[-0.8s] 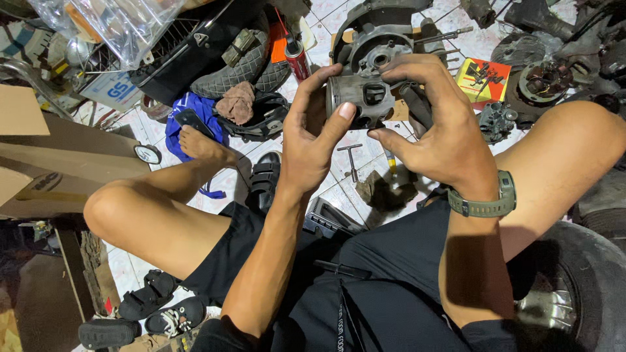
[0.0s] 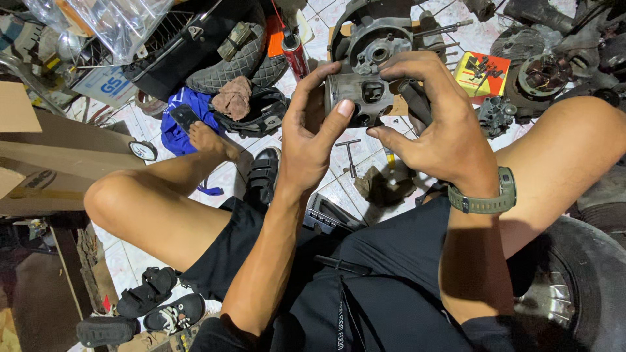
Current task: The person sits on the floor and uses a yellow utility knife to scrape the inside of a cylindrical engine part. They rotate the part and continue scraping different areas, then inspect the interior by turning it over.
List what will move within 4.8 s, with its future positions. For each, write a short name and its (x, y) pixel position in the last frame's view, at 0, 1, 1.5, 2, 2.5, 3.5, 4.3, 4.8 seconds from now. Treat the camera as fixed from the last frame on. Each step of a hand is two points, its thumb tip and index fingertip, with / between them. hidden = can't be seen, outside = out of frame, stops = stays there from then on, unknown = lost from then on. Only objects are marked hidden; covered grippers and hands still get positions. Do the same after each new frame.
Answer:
cylindrical metal engine piston: (358, 100) (363, 91) (366, 92) (373, 93) (378, 99) (343, 98) (335, 115) (340, 117)
grimy utility knife: (415, 102) (419, 97) (423, 94) (431, 95) (439, 102) (408, 110) (383, 132) (376, 130)
left hand: (348, 105)/(337, 68) (354, 99)/(345, 62) (355, 96)/(347, 63) (362, 94)/(354, 61) (370, 105)/(358, 66) (323, 76)/(345, 56) (325, 92)/(332, 77) (329, 91)/(340, 82)
right hand: (366, 127)/(388, 75) (371, 124)/(392, 71) (374, 120)/(396, 68) (382, 120)/(404, 66) (384, 126)/(410, 72) (404, 110)/(407, 96) (363, 118)/(360, 113) (358, 109)/(355, 113)

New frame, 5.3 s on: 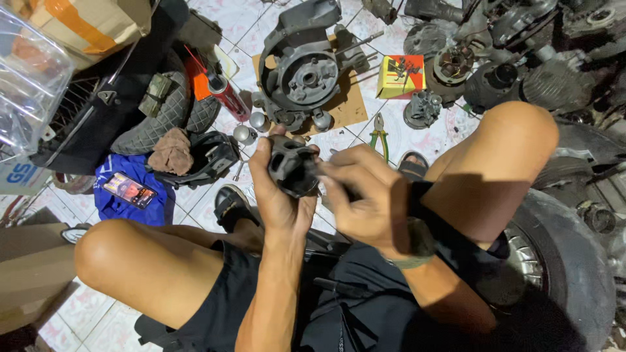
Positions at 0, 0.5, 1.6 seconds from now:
cylindrical metal engine piston: (292, 167) (300, 159) (290, 145)
grimy utility knife: (342, 186) (348, 148) (324, 145)
left hand: (263, 143)/(282, 129) (275, 132)/(302, 124) (270, 127)/(288, 117)
right hand: (324, 171)/(323, 173) (344, 148)/(350, 140) (312, 122)/(306, 125)

